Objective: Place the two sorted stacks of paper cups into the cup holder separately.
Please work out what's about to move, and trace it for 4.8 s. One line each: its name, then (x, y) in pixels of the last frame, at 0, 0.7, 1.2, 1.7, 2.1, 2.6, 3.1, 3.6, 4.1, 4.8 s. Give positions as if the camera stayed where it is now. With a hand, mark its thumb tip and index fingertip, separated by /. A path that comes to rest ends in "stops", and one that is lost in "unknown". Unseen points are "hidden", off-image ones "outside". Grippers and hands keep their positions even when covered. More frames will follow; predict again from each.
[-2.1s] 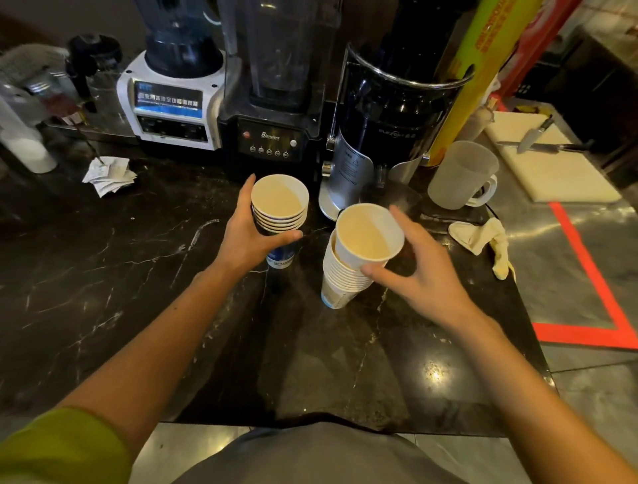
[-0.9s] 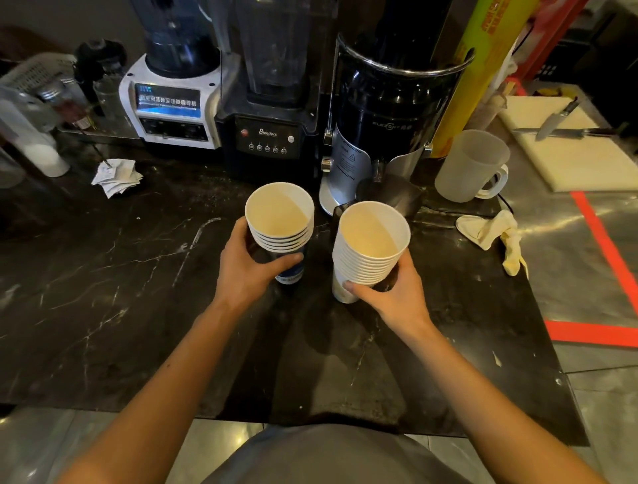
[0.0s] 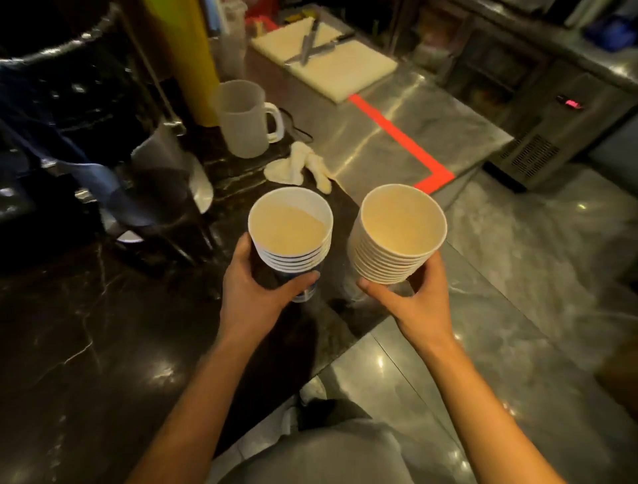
stack of blue paper cups: (292, 242) (634, 271) outside outside outside outside outside outside outside outside
stack of white paper cups: (392, 242) outside outside outside outside outside hidden hidden hidden hidden
left hand: (323, 281)/(279, 224) (632, 316)/(615, 246) outside outside outside outside outside outside unknown
right hand: (362, 283)/(406, 233) outside outside outside outside outside unknown

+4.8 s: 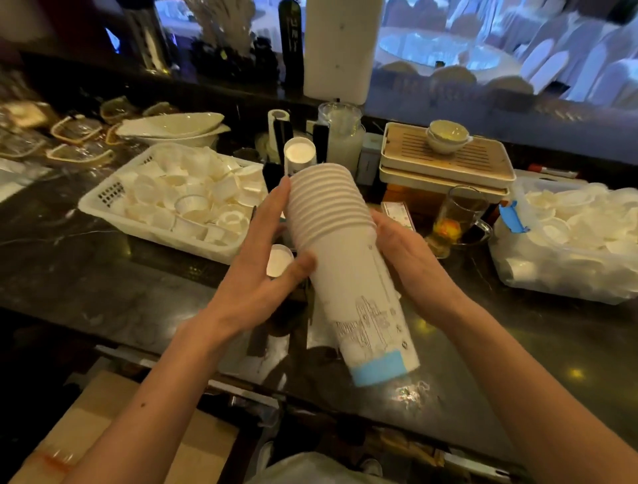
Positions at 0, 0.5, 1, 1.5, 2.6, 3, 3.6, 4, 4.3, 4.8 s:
stack of blue paper cups: (367, 298) (367, 298) (367, 298) (367, 298) (367, 298) (369, 296) (359, 296) (298, 296) (274, 295) (291, 259)
stack of white paper cups: (349, 271) (303, 154) (295, 178) (289, 203) (289, 197) stops
left hand: (313, 245)/(285, 181) (259, 150)/(281, 175) (269, 187)/(283, 198) (278, 181)/(291, 199) (338, 303)/(334, 267) (368, 321)/(356, 267) (348, 294)/(326, 232) (264, 243)/(259, 217) (238, 239)/(251, 259) (261, 245)/(261, 262)
right hand: (371, 217)/(345, 204) (319, 155)/(308, 160) (313, 171)/(305, 197) (312, 188)/(307, 213) (403, 264)/(410, 233) (384, 319)/(392, 278) (386, 277)/(392, 242) (316, 248)/(314, 221) (287, 250)/(288, 238) (296, 243)/(293, 264)

